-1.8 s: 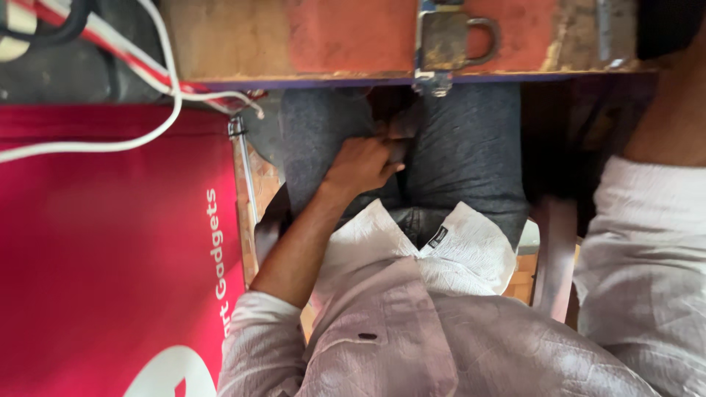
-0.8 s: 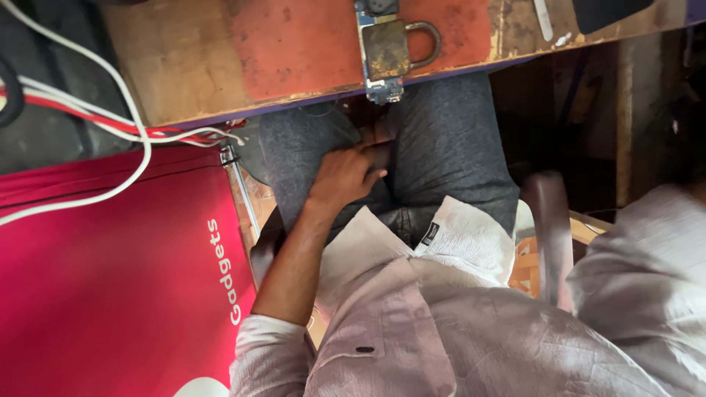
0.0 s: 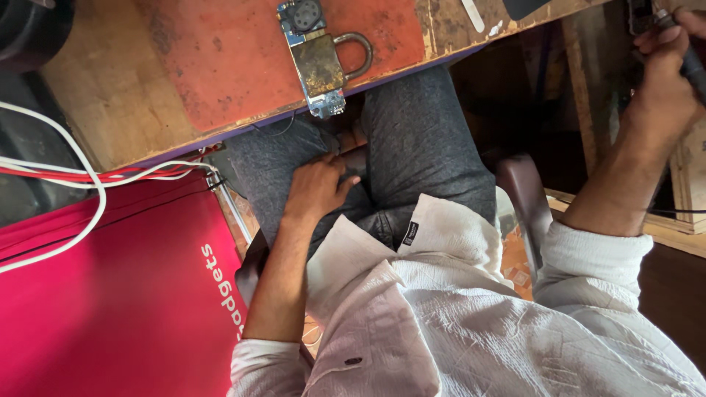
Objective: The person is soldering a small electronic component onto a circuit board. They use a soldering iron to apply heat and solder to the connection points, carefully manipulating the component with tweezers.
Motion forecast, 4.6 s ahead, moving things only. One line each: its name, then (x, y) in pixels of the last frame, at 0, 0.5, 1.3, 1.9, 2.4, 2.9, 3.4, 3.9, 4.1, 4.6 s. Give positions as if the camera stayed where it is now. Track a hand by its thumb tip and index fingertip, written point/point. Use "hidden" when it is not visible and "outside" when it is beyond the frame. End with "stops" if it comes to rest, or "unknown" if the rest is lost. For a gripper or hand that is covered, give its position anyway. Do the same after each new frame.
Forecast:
black soldering iron: (686, 57) (689, 60) (501, 133) (452, 134) stops
right hand: (675, 34)/(654, 29) (675, 33)/(670, 12) (441, 111)/(450, 90) (378, 118)/(387, 112) (375, 123)/(386, 114) (374, 126)/(383, 115) (375, 126)/(384, 116) (376, 125)/(385, 115) (376, 126)/(385, 115) (380, 129)/(387, 117)

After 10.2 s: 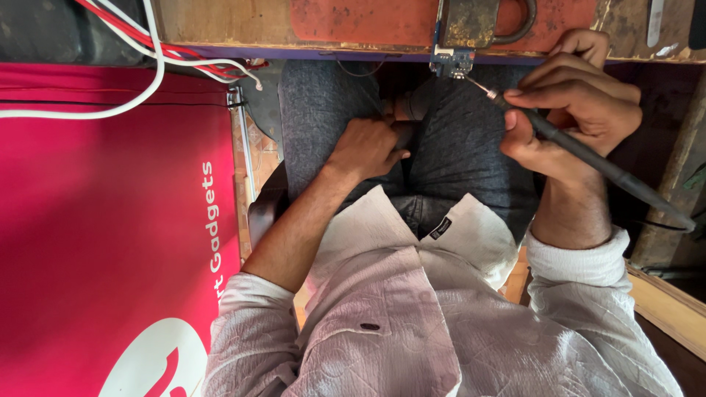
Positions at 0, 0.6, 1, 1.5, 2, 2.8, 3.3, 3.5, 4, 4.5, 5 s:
black soldering iron: (580, 150) (574, 150) (574, 150) (572, 150) (573, 151) (573, 151) (572, 150) (572, 150) (619, 133) (630, 127) (704, 154)
left hand: (407, 158)/(385, 144) (406, 158)/(384, 144) (407, 158)/(383, 146) (406, 157)/(383, 147) (406, 156)/(384, 145) (407, 157)/(384, 144) (406, 157)/(384, 146) (407, 156)/(386, 144) (405, 156)/(386, 141) (405, 155)/(391, 138) (406, 158)/(398, 139)
right hand: (504, 106)/(516, 99) (500, 107)/(513, 98) (500, 110)/(514, 100) (496, 113)/(509, 103) (497, 111)/(511, 103) (497, 109)/(513, 100) (497, 112)/(511, 102) (495, 112)/(510, 101) (571, 77)/(586, 66) (600, 58)/(598, 69) outside

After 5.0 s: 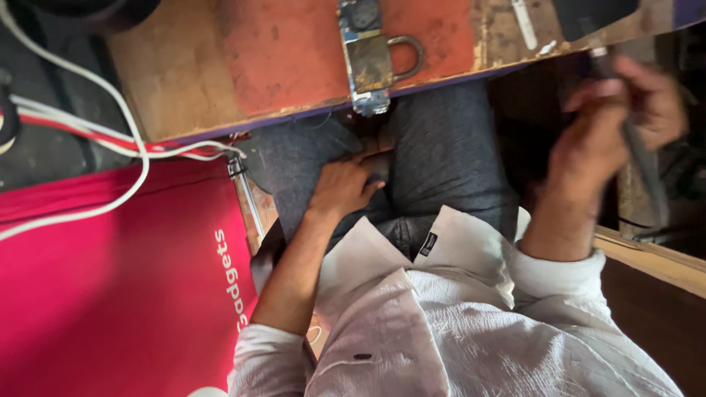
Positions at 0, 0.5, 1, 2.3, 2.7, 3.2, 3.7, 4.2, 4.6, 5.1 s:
black soldering iron: (624, 121) outside (704, 127) (563, 155) (489, 146) stops
right hand: (617, 79)/(624, 70) outside outside (517, 120)/(525, 110) (425, 118)/(428, 108) (433, 121)/(432, 112) stops

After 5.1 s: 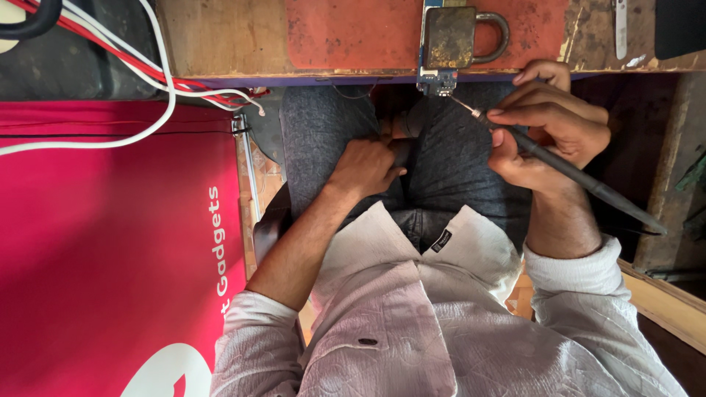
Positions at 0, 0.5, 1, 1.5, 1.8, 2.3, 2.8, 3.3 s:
right hand: (494, 123)/(500, 116) (492, 127)/(499, 118) (481, 129)/(491, 120) (481, 126)/(491, 119) (480, 127)/(491, 118) (479, 127)/(489, 118) (490, 123)/(497, 114) (487, 124)/(494, 114)

